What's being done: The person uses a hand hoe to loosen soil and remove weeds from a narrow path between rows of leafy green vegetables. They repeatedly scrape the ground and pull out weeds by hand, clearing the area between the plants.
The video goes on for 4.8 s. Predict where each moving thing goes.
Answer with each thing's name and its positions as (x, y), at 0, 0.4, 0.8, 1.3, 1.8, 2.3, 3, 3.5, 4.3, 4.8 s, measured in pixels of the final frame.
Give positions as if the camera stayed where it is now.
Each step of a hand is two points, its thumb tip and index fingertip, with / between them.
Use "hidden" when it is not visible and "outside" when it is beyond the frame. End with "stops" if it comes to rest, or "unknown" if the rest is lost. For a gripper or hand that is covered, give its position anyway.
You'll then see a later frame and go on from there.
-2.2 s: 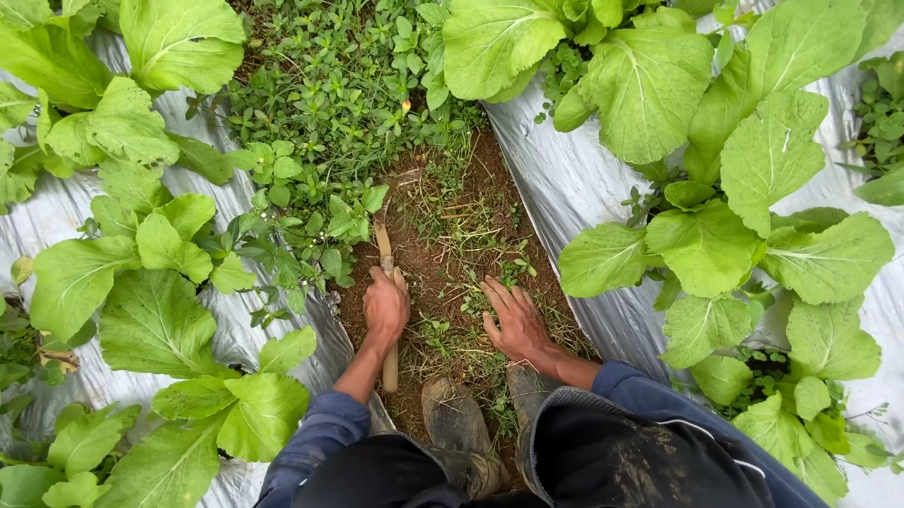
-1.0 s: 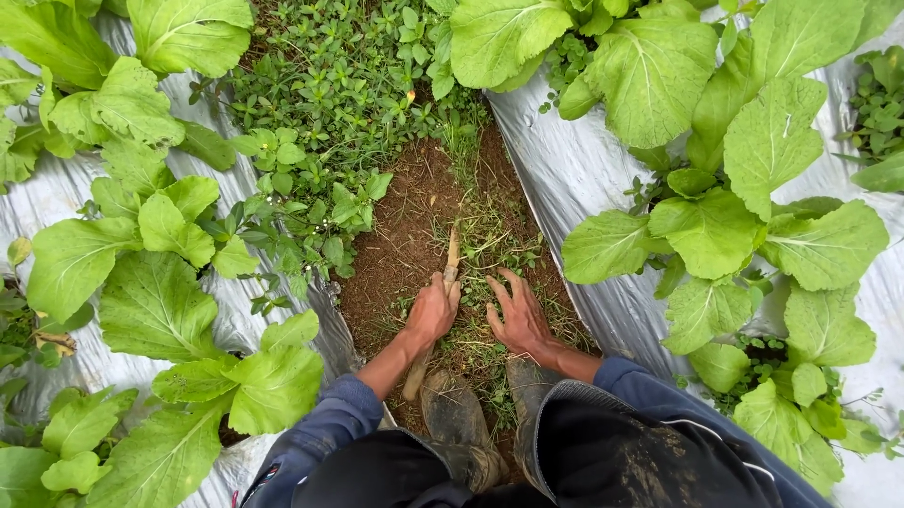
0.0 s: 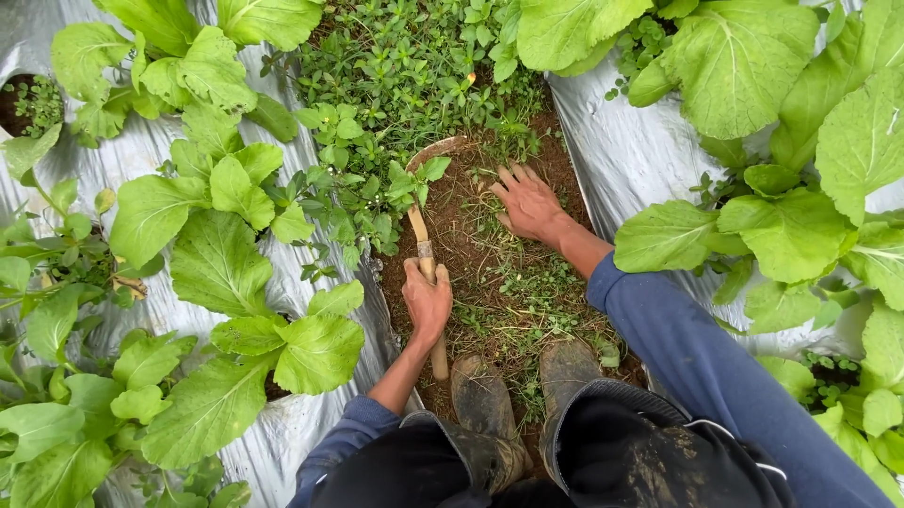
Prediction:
curved hand sickle with wooden handle: (425, 251) (441, 237) (453, 262) (456, 276) (420, 316) (419, 340) (376, 273) (397, 308) (400, 331) (394, 341)
loose pile of cut grass and weeds: (520, 268) (515, 301) (512, 310) (518, 317) (496, 326) (499, 310) stops
broad-leaved weed sprig: (410, 183) (410, 183) (410, 183) (410, 183) (410, 183) (380, 154) (440, 180) (482, 208) (486, 252) (486, 252)
left hand: (442, 270)/(431, 265) (451, 252)/(444, 255) (461, 277)/(450, 284) (465, 287)/(457, 302) (438, 331)/(419, 330) (425, 350)/(429, 360) (394, 289)/(397, 294) (409, 320)/(409, 323) (418, 341)/(413, 346) (413, 354)/(410, 361)
right hand: (497, 221)/(499, 195) (489, 315)/(508, 306) (496, 305)/(509, 281) (492, 305)/(496, 271) (481, 314)/(497, 298) (386, 205)/(378, 190) (396, 185)/(409, 193) (460, 234)/(461, 236) (354, 209)/(331, 213) (383, 193)/(393, 189)

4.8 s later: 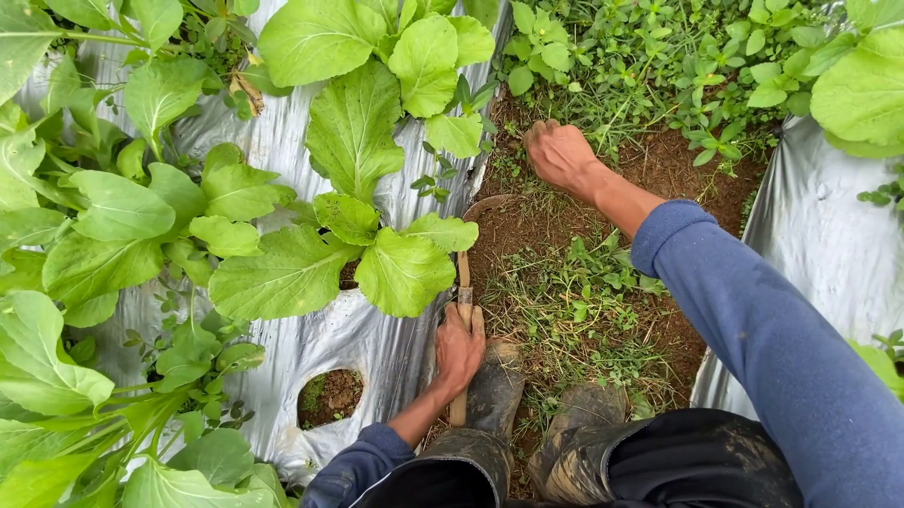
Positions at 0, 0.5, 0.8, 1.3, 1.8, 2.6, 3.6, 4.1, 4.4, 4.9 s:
right hand: (538, 148)/(546, 148) (532, 161)/(516, 144) (548, 150)/(557, 137) (570, 150)/(565, 130) (568, 210)/(583, 210) (556, 171)/(568, 168) (511, 168)/(527, 145) (527, 173)/(532, 175) (515, 167)/(512, 152) (547, 158)/(558, 164)

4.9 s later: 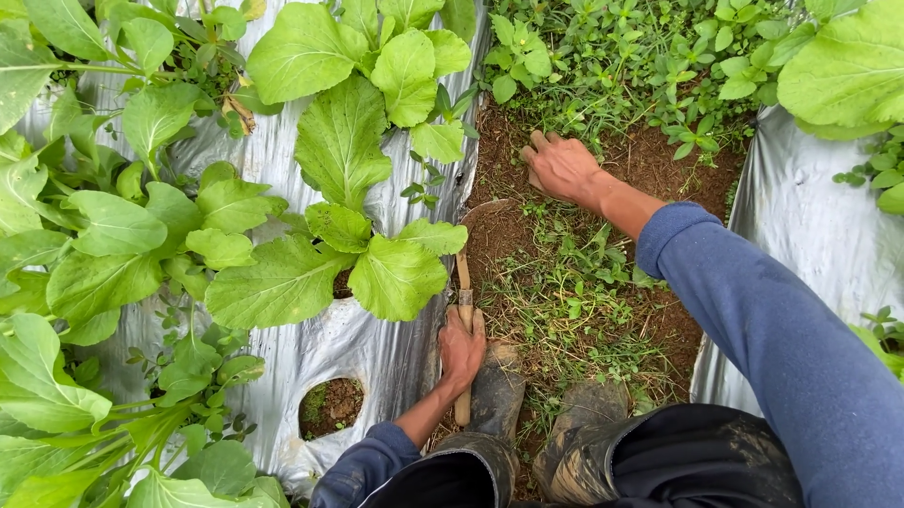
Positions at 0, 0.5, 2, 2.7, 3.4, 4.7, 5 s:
curved hand sickle with wooden handle: (466, 298) (450, 292) (480, 276) (487, 211) (487, 254) (477, 238) (478, 235)
left hand: (482, 319)/(468, 321) (470, 306)/(457, 306) (486, 287)/(495, 314) (503, 241)/(497, 248) (509, 277)/(482, 266) (499, 260)/(475, 256) (498, 255)/(481, 257)
right hand: (530, 160)/(542, 164) (512, 203)/(516, 197) (558, 249)/(560, 214) (558, 279)/(559, 266) (563, 279)/(566, 262) (560, 276)/(554, 258) (560, 287)/(560, 266)

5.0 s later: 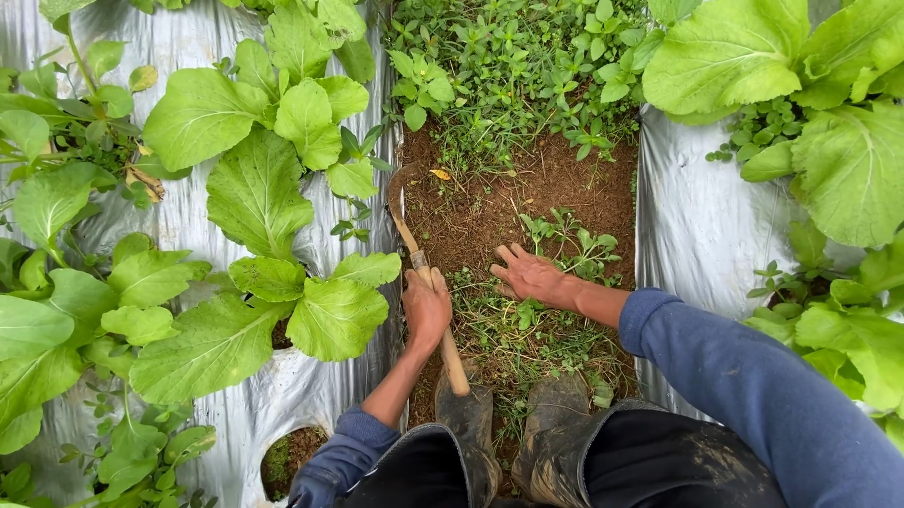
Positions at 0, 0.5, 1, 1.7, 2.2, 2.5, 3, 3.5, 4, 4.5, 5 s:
curved hand sickle with wooden handle: (418, 261) (444, 293) (429, 291) (426, 291) (417, 291) (411, 282) (426, 302) (434, 304) (434, 233) (445, 274) (457, 284)
left hand: (440, 276)/(426, 281) (457, 309)/(455, 316) (448, 311)/(440, 315) (452, 314)/(428, 309) (453, 324)/(423, 307) (440, 313)/(403, 293) (446, 323)/(429, 322) (453, 326)/(442, 326) (449, 248)/(437, 252) (456, 291)/(446, 295) (468, 301)/(456, 301)
right hand: (504, 296)/(502, 276) (509, 296)/(504, 278) (511, 294)/(508, 277) (509, 291)/(512, 279) (506, 289)/(499, 272) (509, 283)/(499, 274) (515, 291)/(510, 279) (513, 294)/(518, 285) (521, 297)/(513, 279) (525, 300)/(513, 278) (535, 297)/(522, 276)

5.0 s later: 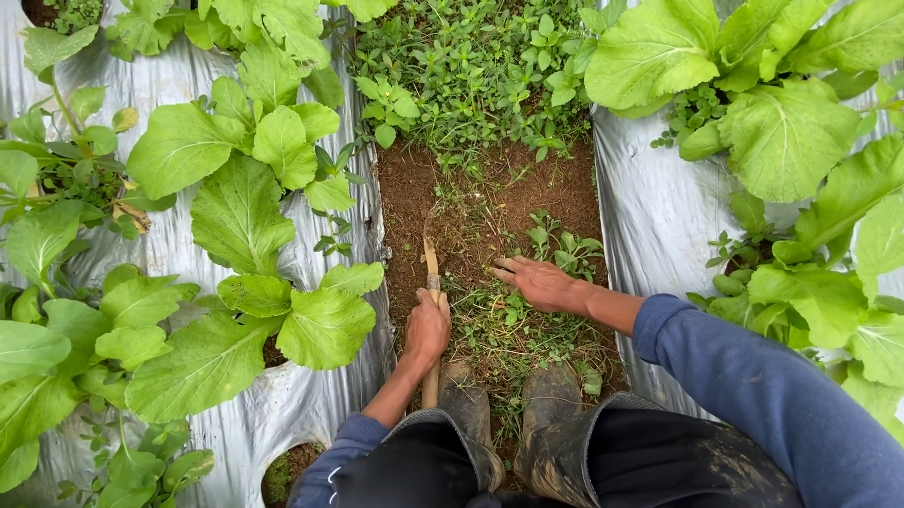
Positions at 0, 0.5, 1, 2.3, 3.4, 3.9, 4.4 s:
curved hand sickle with wooden handle: (434, 285) (431, 270) (415, 252) (426, 233) (442, 257) (430, 255) (412, 258)
left hand: (445, 300)/(434, 302) (442, 287)/(432, 289) (428, 262)/(415, 263) (437, 245)/(428, 250) (451, 270)/(435, 270) (440, 267)/(426, 270) (425, 269)/(413, 274)
right hand: (508, 290)/(494, 272) (526, 298)/(509, 273) (517, 323)/(506, 294) (484, 311)/(479, 272) (493, 299)/(493, 274) stops

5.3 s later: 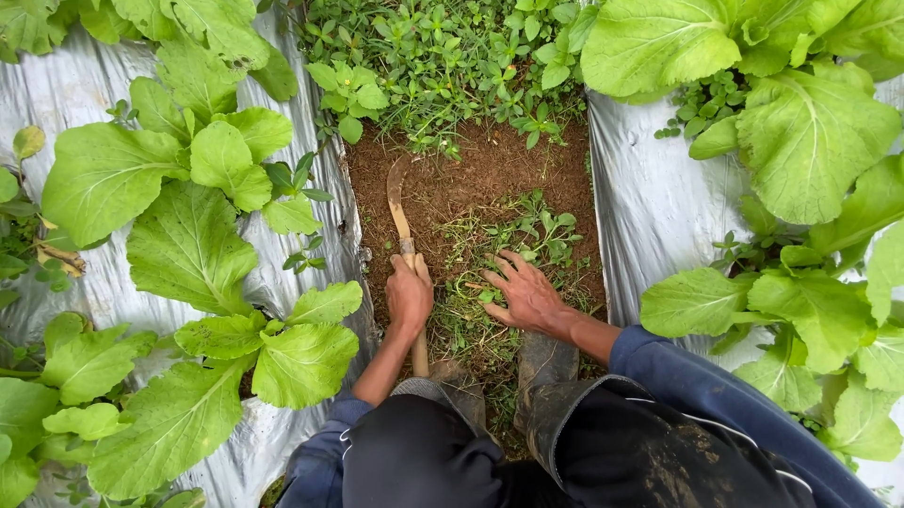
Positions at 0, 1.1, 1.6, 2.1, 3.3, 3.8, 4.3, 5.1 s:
curved hand sickle with wooden handle: (407, 248) (419, 314) (390, 302) (394, 305) (376, 302) (374, 307) (351, 190) (358, 178)
leafy weed with long thin stem: (349, 95) (349, 95) (349, 95) (349, 95) (349, 95) (402, 53) (405, 79) (452, 144)
left hand: (419, 263)/(410, 264) (428, 330)/(407, 326) (402, 316)/(381, 314) (414, 316)/(388, 314) (393, 317)/(371, 318) (394, 316)/(375, 318) (375, 208)/(354, 205) (381, 200)/(368, 196)
right hand: (486, 306)/(486, 277) (484, 292)/(476, 245) (464, 298)/(481, 259) (406, 125)/(410, 107) (343, 164)/(340, 166) (386, 96)/(393, 96) (391, 118)/(403, 126) (458, 191)/(467, 180)

